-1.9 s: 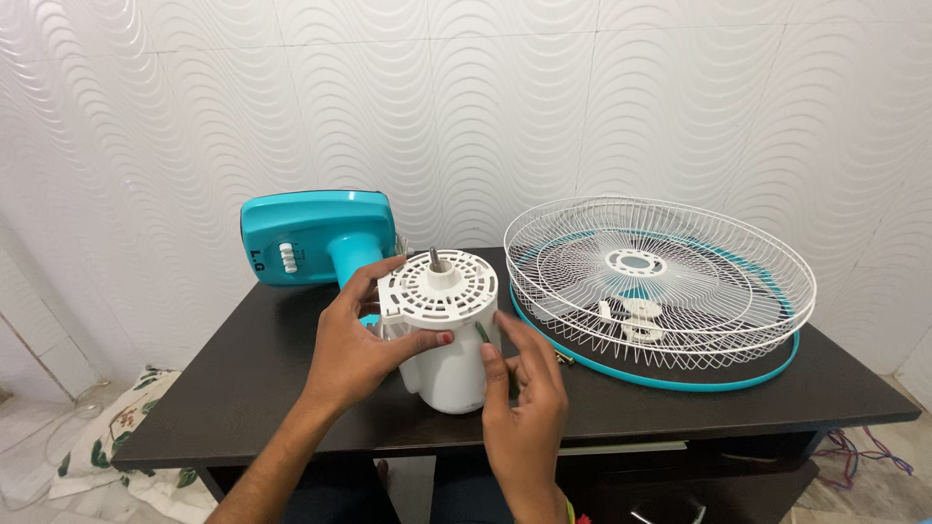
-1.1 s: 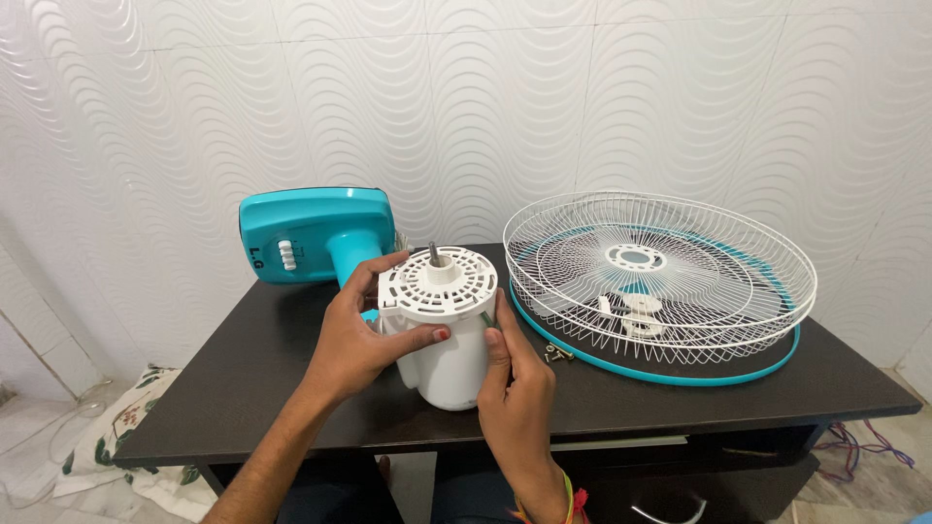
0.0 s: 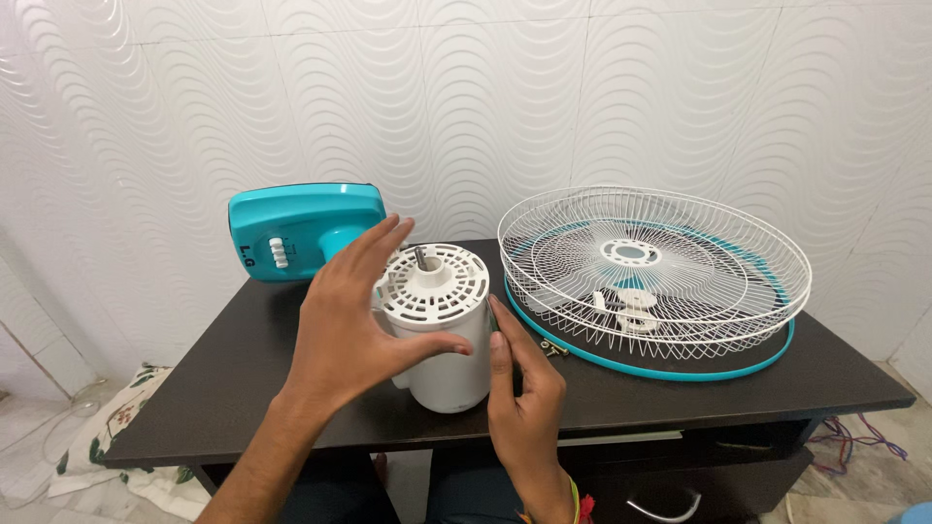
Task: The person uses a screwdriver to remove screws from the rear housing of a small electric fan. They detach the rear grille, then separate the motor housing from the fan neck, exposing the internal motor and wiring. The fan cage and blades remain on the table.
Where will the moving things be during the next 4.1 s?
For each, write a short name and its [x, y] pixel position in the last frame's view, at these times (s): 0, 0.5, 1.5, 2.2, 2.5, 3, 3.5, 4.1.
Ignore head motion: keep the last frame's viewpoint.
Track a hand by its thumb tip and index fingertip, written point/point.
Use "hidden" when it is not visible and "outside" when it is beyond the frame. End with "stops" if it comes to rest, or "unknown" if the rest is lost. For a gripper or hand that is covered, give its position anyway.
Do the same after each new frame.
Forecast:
green-handled screwdriver: [492, 323] [497, 328] [525, 253] [487, 240] [474, 240] [474, 241] [465, 241] [465, 253]
left hand: [469, 358]/[404, 223] [479, 331]/[432, 251] [465, 355]/[451, 255] [465, 359]/[443, 255] stops
right hand: [495, 339]/[493, 307] [497, 342]/[495, 309] [514, 271]/[497, 259] [476, 263]/[494, 177] [466, 268]/[481, 178] [455, 270]/[477, 170] [451, 272]/[463, 168] [459, 286]/[465, 183]

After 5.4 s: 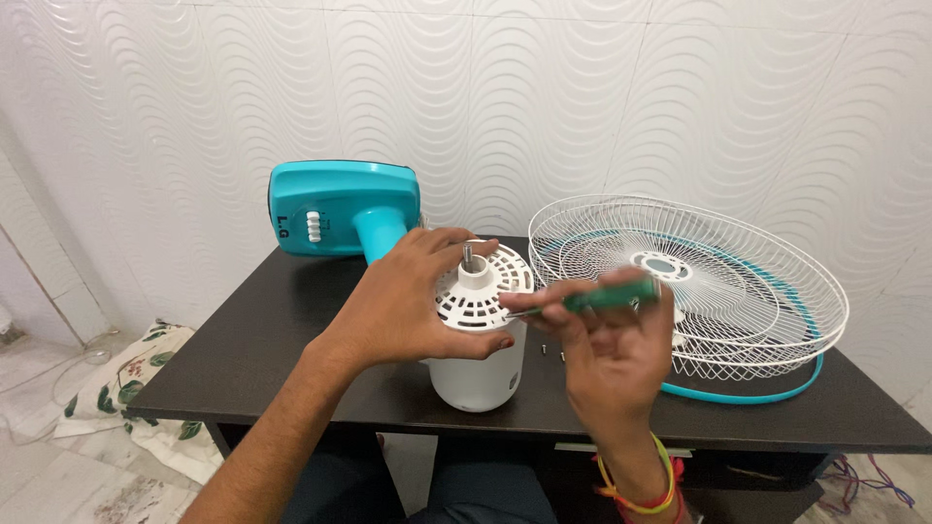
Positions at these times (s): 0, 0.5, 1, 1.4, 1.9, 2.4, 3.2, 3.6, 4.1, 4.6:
green-handled screwdriver: [585, 301] [547, 413] [552, 409] [558, 406] [558, 406] [580, 297] [512, 309] [563, 273] [519, 288] [515, 298]
right hand: [558, 304]/[592, 266] [527, 392]/[535, 393] [528, 392]/[547, 387] [530, 382]/[554, 379] [533, 385]/[552, 380] [555, 304]/[618, 248] [507, 329]/[501, 275] [547, 296]/[561, 217] [535, 323]/[510, 251] [524, 323]/[506, 270]

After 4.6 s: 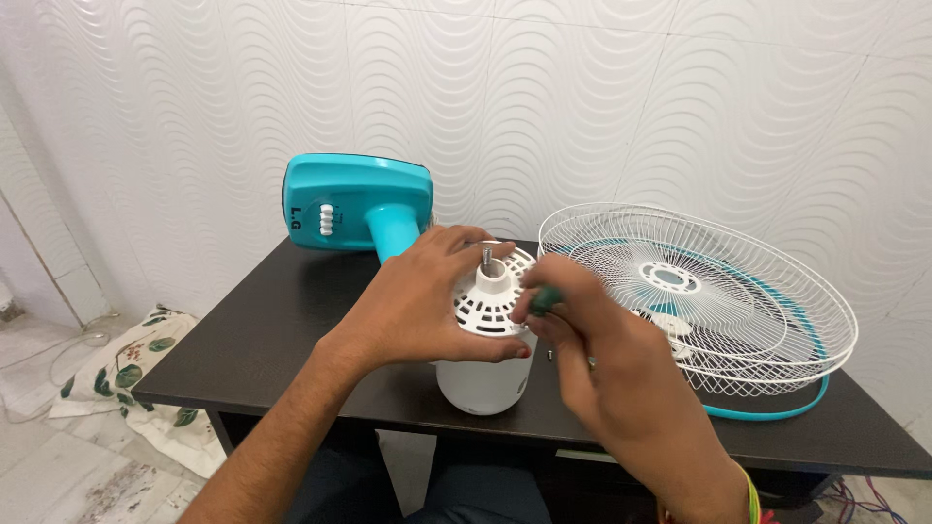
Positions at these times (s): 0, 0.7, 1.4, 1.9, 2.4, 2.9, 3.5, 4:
green-handled screwdriver: [542, 301] [595, 303] [598, 335] [601, 359] [590, 410] [587, 407] [623, 382] [654, 379]
round white slotted motor cover: [492, 291] [497, 292] [501, 294] [502, 294] [504, 293] [507, 290] [513, 281] [522, 265]
white cylindrical motor housing: [484, 373] [486, 374] [488, 374] [489, 374] [491, 374] [494, 371] [504, 357] [504, 357]
left hand: [519, 360]/[502, 253] [517, 367]/[504, 256] [517, 364]/[507, 257] [515, 366]/[507, 257] [510, 366]/[506, 257] [514, 368]/[505, 255] [521, 360]/[512, 244] [529, 349]/[512, 218]
right hand: [548, 327]/[536, 272] [582, 310]/[626, 276] [579, 336]/[632, 319] [580, 351]/[634, 345] [565, 393]/[610, 396] [563, 390]/[605, 394] [601, 363]/[648, 366] [628, 356]/[684, 357]

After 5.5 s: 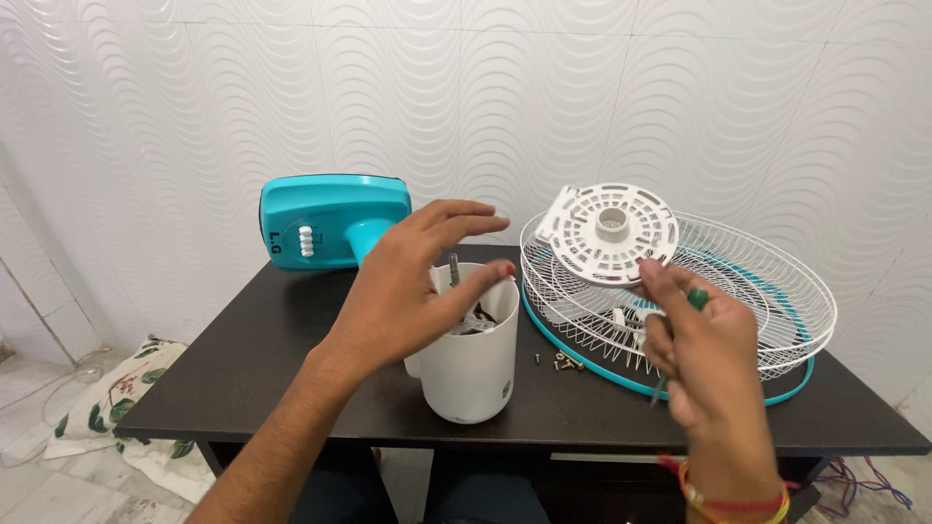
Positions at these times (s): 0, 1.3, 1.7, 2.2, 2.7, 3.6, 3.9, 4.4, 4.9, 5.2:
green-handled screwdriver: [693, 306] [713, 280] [652, 272] [536, 340] [508, 364] [510, 381] stops
round white slotted motor cover: [612, 233] [643, 293] [632, 296] stops
left hand: [510, 276]/[501, 232] [463, 257]/[461, 254] [462, 258]/[460, 262] [444, 278]/[463, 276] [400, 320]/[420, 248] [408, 297]/[417, 313] [406, 293]/[414, 315] [404, 290]/[414, 315] [407, 297]/[416, 298] [402, 299]/[417, 291]
right hand: [651, 269]/[642, 286] [674, 286]/[703, 303] [604, 265]/[605, 267] [460, 353]/[502, 281] [433, 387]/[507, 295] [437, 419]/[503, 326] [440, 408]/[496, 328] [441, 414]/[500, 328] stops

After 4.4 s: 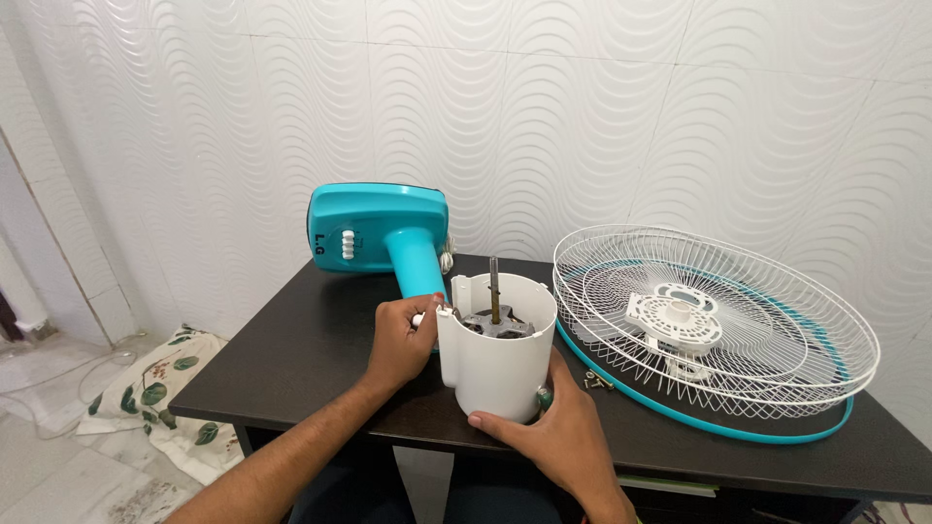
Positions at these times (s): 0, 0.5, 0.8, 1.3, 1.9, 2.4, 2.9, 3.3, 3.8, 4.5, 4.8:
green-handled screwdriver: [543, 396] [544, 397] [547, 397] [544, 398] [545, 396] [554, 390] [562, 386] [558, 389] [560, 390] [605, 398] [568, 395]
white cylindrical motor housing: [499, 357] [500, 358] [502, 357] [500, 355] [501, 353] [508, 342] [512, 336] [506, 339] [506, 351] stops
left hand: [441, 298]/[448, 323] [445, 305]/[453, 306] [442, 306]/[455, 300] [446, 273]/[450, 328] [453, 274]/[455, 319] [460, 278]/[455, 317] [451, 275]/[439, 326] [446, 276]/[438, 327] [448, 285]/[436, 330] [461, 324]/[451, 317] [458, 404]/[448, 324]
right hand: [473, 421]/[532, 342] [473, 423]/[532, 345] [473, 424]/[533, 341] [473, 417]/[528, 343] [475, 412]/[531, 344] [491, 385]/[531, 366] [520, 365]/[532, 372] [492, 402]/[532, 371] [493, 397]/[519, 404] [529, 393]/[560, 383] [484, 419]/[565, 337]

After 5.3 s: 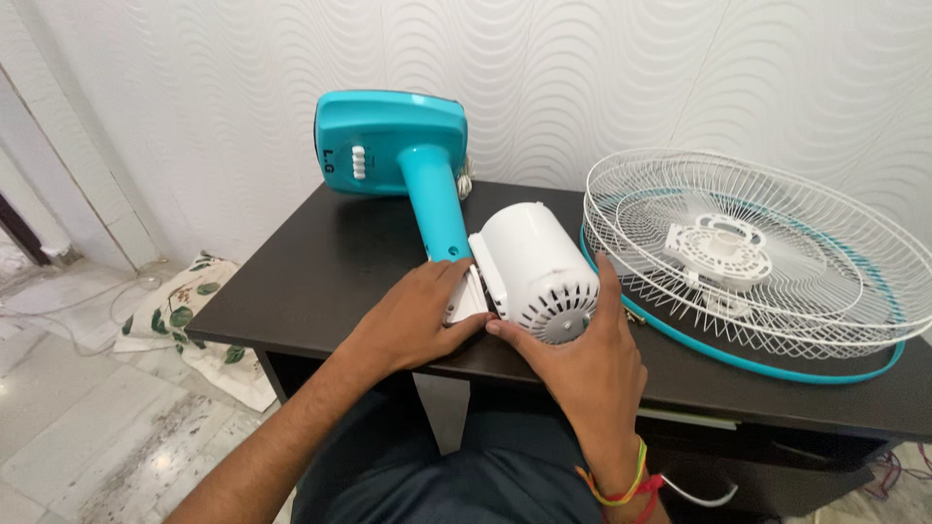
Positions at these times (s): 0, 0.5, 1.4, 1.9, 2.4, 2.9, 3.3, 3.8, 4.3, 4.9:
green-handled screwdriver: [590, 324] [586, 321] [638, 385] [677, 412] [725, 376] [723, 338] [731, 329] [848, 268] [835, 239] [825, 213]
white cylindrical motor housing: [533, 272] [535, 269] [564, 313] [597, 330] [629, 306] [624, 277] [645, 225] [768, 159] [759, 179] [763, 184]
left hand: [482, 319]/[461, 259] [489, 311]/[459, 259] [488, 305]/[453, 255] [489, 312]/[454, 258] [489, 314]/[463, 258] [546, 338]/[545, 287] [562, 280]/[560, 240] [698, 170]/[693, 133] [741, 171]/[748, 115] [741, 177]/[750, 115]
right hand: [490, 330]/[603, 253] [500, 322]/[589, 258] [540, 377]/[630, 300] [581, 399]/[688, 338] [627, 346]/[721, 269] [626, 306]/[707, 259] [614, 341]/[755, 192] [776, 217]/[812, 192] [831, 150]/[801, 211] [766, 204]/[775, 216]

